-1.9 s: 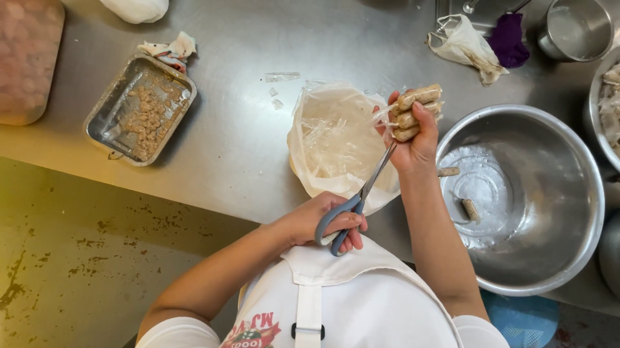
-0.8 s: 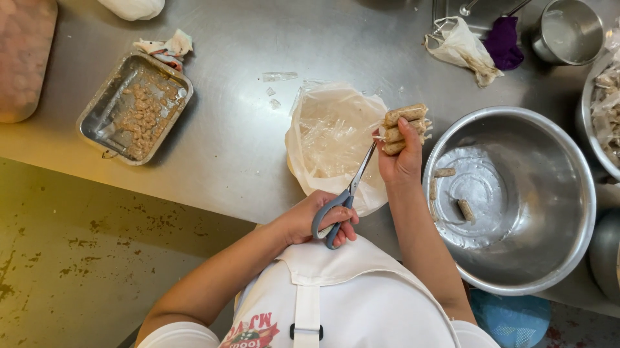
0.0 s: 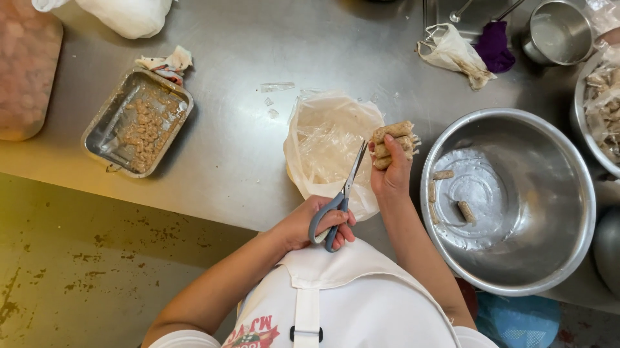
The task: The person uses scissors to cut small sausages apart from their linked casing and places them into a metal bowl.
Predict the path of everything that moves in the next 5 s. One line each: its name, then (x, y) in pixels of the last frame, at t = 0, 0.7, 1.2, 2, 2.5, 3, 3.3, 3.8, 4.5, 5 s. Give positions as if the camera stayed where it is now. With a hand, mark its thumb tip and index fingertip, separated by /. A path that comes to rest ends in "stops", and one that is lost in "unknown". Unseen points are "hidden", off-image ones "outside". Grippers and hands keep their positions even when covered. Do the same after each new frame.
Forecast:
gray-blue handled scissors: (340, 201) (326, 194) (306, 182) (450, 184) (463, 189) (473, 193) (475, 192) (474, 196) (427, 204) (365, 214)
bunch of small sausages: (393, 144) (378, 156) (386, 160) outside hidden hidden hidden hidden hidden hidden
single small sausage: hidden hidden hidden hidden hidden hidden hidden outside (472, 156) (396, 169)
left hand: (352, 215)/(352, 223) (330, 211)/(333, 218) (313, 192)/(315, 203) (462, 195)/(453, 198) unknown
right hand: (386, 136)/(396, 135) (374, 147)/(381, 149) (382, 151)/(389, 156) outside outside outside outside outside (478, 159)/(470, 147) (406, 167)/(392, 159)

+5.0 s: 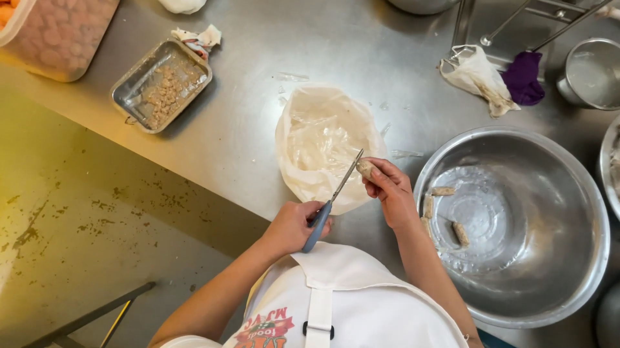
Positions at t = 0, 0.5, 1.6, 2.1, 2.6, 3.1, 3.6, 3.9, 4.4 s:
gray-blue handled scissors: (327, 207) (311, 199) (369, 204) (368, 218) (364, 221) (366, 223) (368, 226) (350, 221) (312, 191)
single small sausage: (366, 169) (416, 177) hidden hidden hidden hidden hidden hidden hidden
bunch of small sausages: (442, 213) (442, 213) (442, 213) (435, 208) (433, 202) (443, 210) (465, 196) (465, 183) (387, 168)
left hand: (333, 228)/(329, 213) (320, 209)/(317, 217) (378, 218)/(375, 217) (377, 232)/(374, 230) (373, 237)/(368, 229) (372, 236)/(368, 226) (375, 243)/(369, 231) (357, 244)/(350, 228) (305, 211)/(299, 203)
right hand: (375, 169)/(365, 159) (421, 182)/(425, 169) (449, 243)/(448, 237) (445, 197)/(470, 193) (445, 199)/(440, 188) (439, 207)/(452, 196) (457, 196)/(471, 194) (450, 190)/(464, 180) (374, 187)/(376, 165)

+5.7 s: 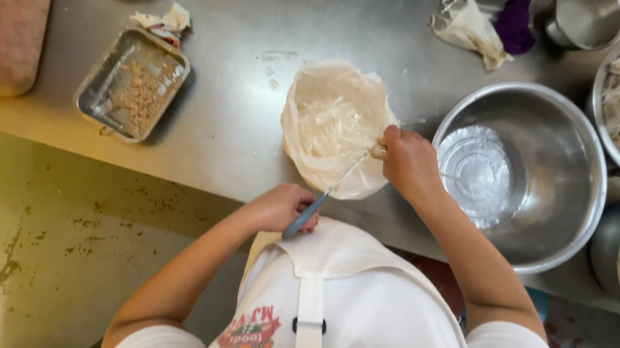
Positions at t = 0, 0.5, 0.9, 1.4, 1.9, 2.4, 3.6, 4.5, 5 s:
gray-blue handled scissors: (322, 199) (320, 195) (307, 182) (356, 193) (349, 187) (342, 182) (220, 137) (211, 140) (207, 142)
bunch of small sausages: (382, 150) (373, 159) (388, 146) (411, 109) (406, 117) (398, 124) (405, 141) hidden hidden
left hand: (316, 228)/(317, 224) (317, 218)/(314, 216) (311, 201)/(311, 207) (359, 216)/(359, 227) (356, 204)/(354, 213) (348, 197)/(347, 207) (231, 151)/(221, 148) unknown
right hand: (391, 159)/(393, 149) (390, 156)/(383, 150) (390, 150)/(387, 133) (412, 100)/(410, 86) (407, 106)/(405, 93) (402, 111)/(398, 102) (413, 134)/(410, 127) outside (429, 159)/(439, 143)

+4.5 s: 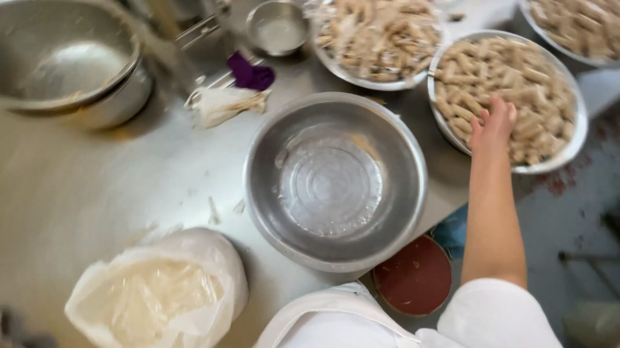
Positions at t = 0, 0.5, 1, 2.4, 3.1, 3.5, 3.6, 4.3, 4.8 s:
gray-blue handled scissors: outside outside (11, 302) stops
white plastic bag of casing scraps: (160, 293) (160, 293) (177, 285) (190, 284) (190, 284) (189, 280) (190, 277) (249, 298) (282, 291)
clear casing scrap: (93, 268) (93, 268) (93, 268) (81, 259) (54, 313) (54, 313) (54, 313) (136, 327) (154, 272)
clear casing scrap: hidden (243, 200) (243, 200) (167, 221) (134, 285) hidden hidden hidden hidden
right hand: (492, 96)/(501, 101) (239, 251)/(234, 233) (235, 262)/(237, 249) (182, 226)/(174, 219) (121, 291)/(118, 281) outside/(155, 322) (176, 347)/(168, 332) outside (336, 345)/(327, 316)

